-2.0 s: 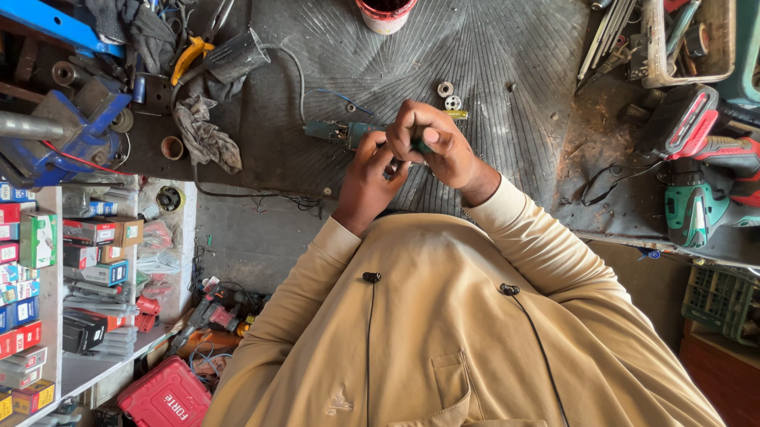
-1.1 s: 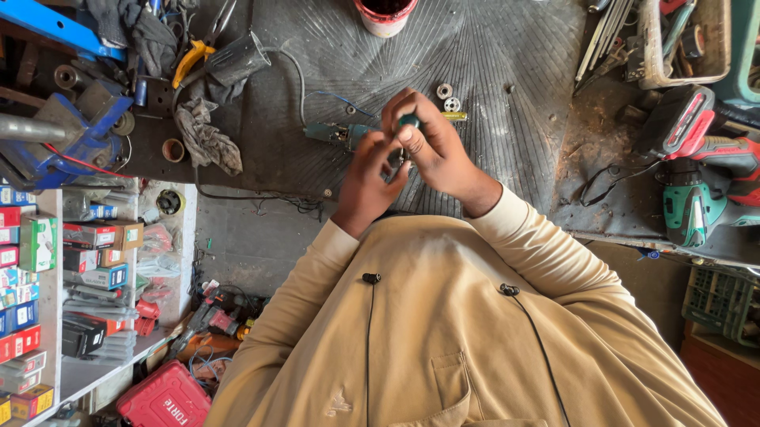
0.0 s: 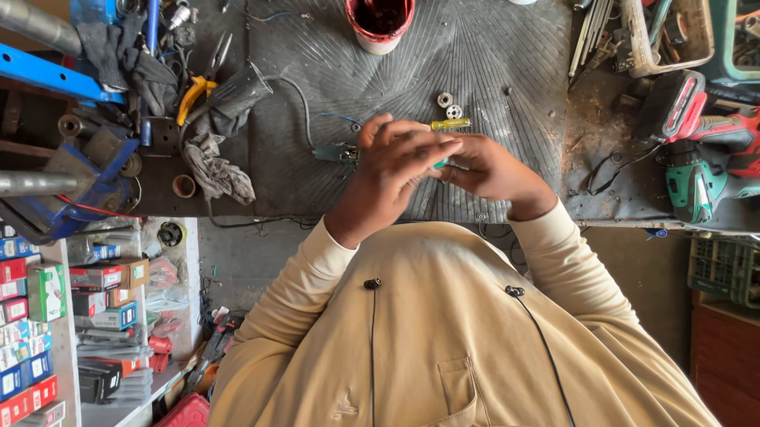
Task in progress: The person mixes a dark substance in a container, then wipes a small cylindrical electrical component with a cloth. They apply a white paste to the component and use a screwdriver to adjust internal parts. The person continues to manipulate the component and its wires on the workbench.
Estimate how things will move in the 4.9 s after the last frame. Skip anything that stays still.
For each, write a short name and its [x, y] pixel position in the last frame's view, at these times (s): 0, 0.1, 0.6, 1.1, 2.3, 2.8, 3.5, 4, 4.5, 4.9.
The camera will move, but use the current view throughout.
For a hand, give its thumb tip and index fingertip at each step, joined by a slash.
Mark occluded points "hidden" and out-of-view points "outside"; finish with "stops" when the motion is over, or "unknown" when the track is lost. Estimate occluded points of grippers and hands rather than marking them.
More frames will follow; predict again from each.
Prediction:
green-handled screwdriver: [438, 164] [433, 166] [425, 162] hidden [431, 139] [431, 144] [429, 153] [429, 150] [424, 155] [425, 161]
left hand: [428, 167]/[456, 142] [447, 193]/[457, 148] [452, 166]/[464, 135] [431, 162]/[458, 136] [445, 159]/[447, 142] [435, 153]/[444, 129] [447, 155]/[450, 126] [430, 151]/[451, 130] [436, 169]/[437, 136] [411, 166]/[407, 134]
right hand: [433, 178]/[421, 157] [430, 177]/[429, 152] [428, 164]/[438, 142] [430, 173]/[423, 148] [420, 164]/[429, 137] [423, 178]/[416, 148] [416, 167]/[423, 146] [421, 167]/[415, 154] [477, 140]/[447, 97] [433, 191]/[441, 173]

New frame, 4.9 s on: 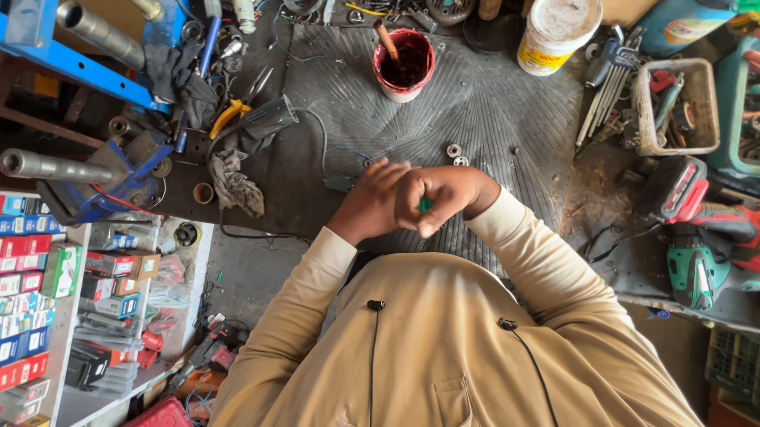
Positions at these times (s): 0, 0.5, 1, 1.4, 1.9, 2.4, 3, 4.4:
green-handled screwdriver: [424, 205] [418, 204] [409, 212] [411, 207] [417, 211] [449, 195] [493, 230] [489, 227]
teal angle grinder: [370, 190] [375, 191] [373, 191] [375, 192] [378, 193] [398, 197] stops
left hand: [417, 207]/[417, 177] [416, 223]/[405, 192] [420, 227]/[417, 184] [417, 210]/[422, 182] [417, 210]/[423, 182] [416, 224]/[418, 175] [418, 221]/[422, 173] [419, 223]/[425, 174]
right hand: [426, 235]/[439, 219] [405, 185]/[412, 208] [394, 228]/[428, 224] [391, 208]/[407, 223] [406, 203]/[408, 224] [462, 185]/[444, 206] [443, 225]/[444, 222] [440, 226]/[441, 220]

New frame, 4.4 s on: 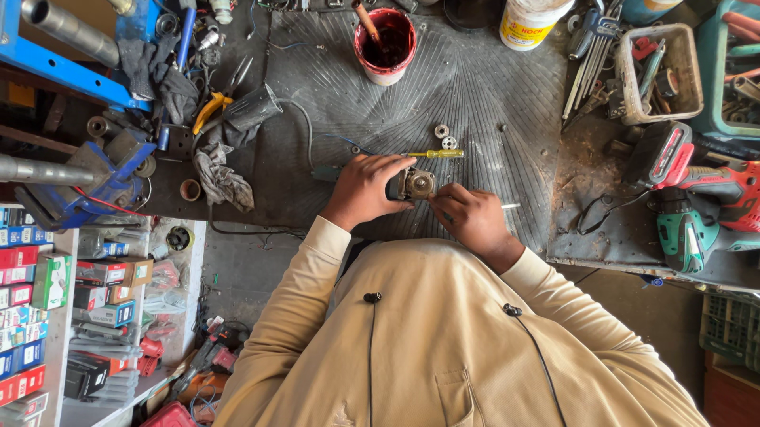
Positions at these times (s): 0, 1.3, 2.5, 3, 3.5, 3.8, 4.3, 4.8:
green-handled screwdriver: [481, 206] [442, 173] [421, 174] [436, 188] [430, 193] [436, 222] [412, 185] [429, 189]
teal angle grinder: [389, 181] [373, 176] [369, 178] [373, 169] stops
left hand: [411, 207]/[414, 158] [431, 201]/[433, 185] [425, 202]/[422, 180] [456, 205]/[443, 175] [423, 193]/[443, 178] [437, 205]/[457, 187] [436, 183]/[439, 155] [459, 206]/[464, 161]
right hand: [432, 209]/[433, 203] [458, 156]/[437, 177] [411, 194]/[410, 168] [411, 197]/[437, 169] [444, 201]/[434, 184] [436, 205]/[428, 190] [429, 186]/[415, 168] [425, 197]/[427, 173]

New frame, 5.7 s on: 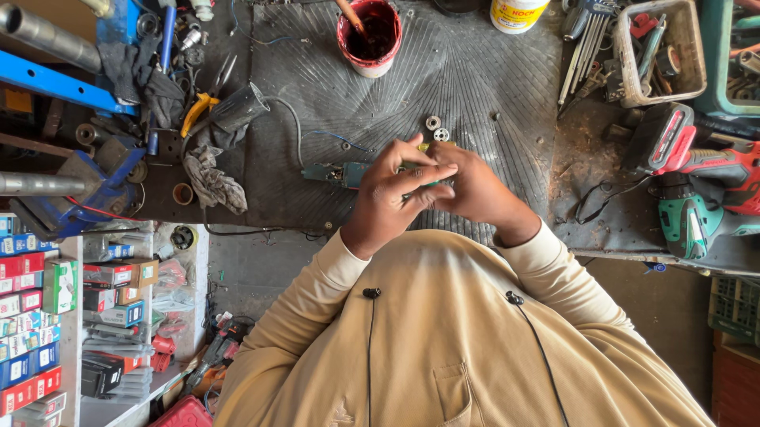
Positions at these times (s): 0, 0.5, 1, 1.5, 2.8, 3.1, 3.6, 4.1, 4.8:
teal angle grinder: [356, 176] [356, 176] [356, 176] [356, 176] [356, 176] [358, 174] [376, 177] [374, 178] [373, 182]
left hand: [453, 193]/[457, 165] [436, 181]/[449, 158] [432, 197]/[448, 174] [456, 203]/[454, 176] [443, 202]/[444, 173] [411, 203]/[419, 171] [399, 203]/[402, 155] [406, 204]/[403, 156] [408, 202]/[406, 154]
right hand: [426, 197]/[426, 171] [427, 195]/[419, 172] [427, 199]/[421, 179] [425, 202]/[426, 177] [456, 187]/[442, 143] [406, 215]/[406, 211] [415, 196]/[438, 203] [427, 160]/[423, 194] [454, 175]/[436, 185]

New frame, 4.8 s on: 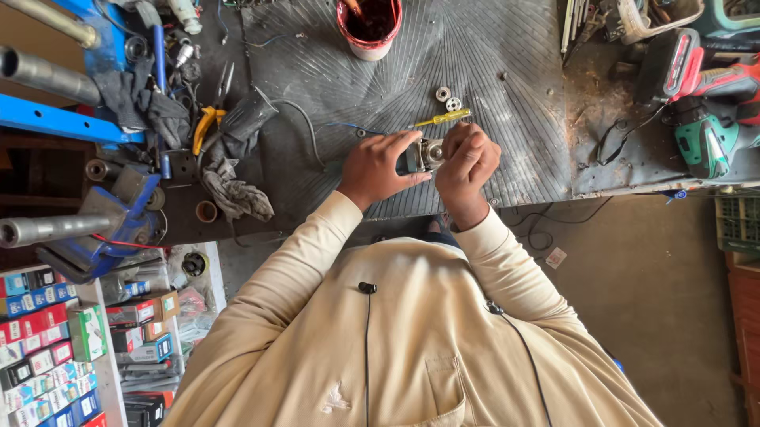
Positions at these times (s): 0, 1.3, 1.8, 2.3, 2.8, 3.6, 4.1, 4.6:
green-handled screwdriver: [463, 157] [510, 125] stops
teal angle grinder: [406, 158] [394, 161] [379, 161] [392, 159] stops
left hand: [428, 178]/[417, 132] [349, 166]/[347, 151] [359, 174]/[358, 155] [363, 167]/[357, 159] [367, 173]/[370, 163] [359, 177]/[359, 168] [364, 172]/[360, 168] [358, 172]/[359, 170]
right hand: [479, 138]/[458, 153] [460, 144]/[462, 139] [396, 172]/[397, 161] [435, 177]/[448, 143] [435, 181]/[448, 147] [442, 178]/[440, 153] [439, 165]/[444, 154] [439, 168]/[443, 155]

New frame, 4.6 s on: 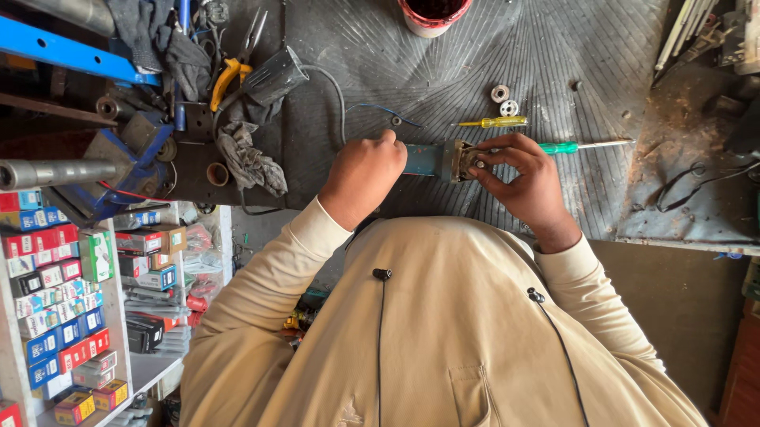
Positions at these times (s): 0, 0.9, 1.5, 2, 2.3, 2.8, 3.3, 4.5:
teal angle grinder: [423, 160] [420, 159] [420, 160] [419, 159] [419, 156] [419, 156] [420, 159] [428, 182]
left hand: [384, 158]/[386, 157] [386, 169]/[390, 155] [383, 165]/[380, 164] [385, 165]/[378, 167] [386, 159]/[381, 155] [383, 154]/[381, 145] [363, 160]/[360, 137] [389, 181]/[387, 171]
right hand: [474, 173]/[482, 161] [474, 170]/[483, 159] [473, 169]/[483, 160] [472, 168]/[482, 158] [472, 169]/[482, 159] [470, 169]/[480, 157] [489, 154]/[477, 179] [489, 199]/[493, 174]

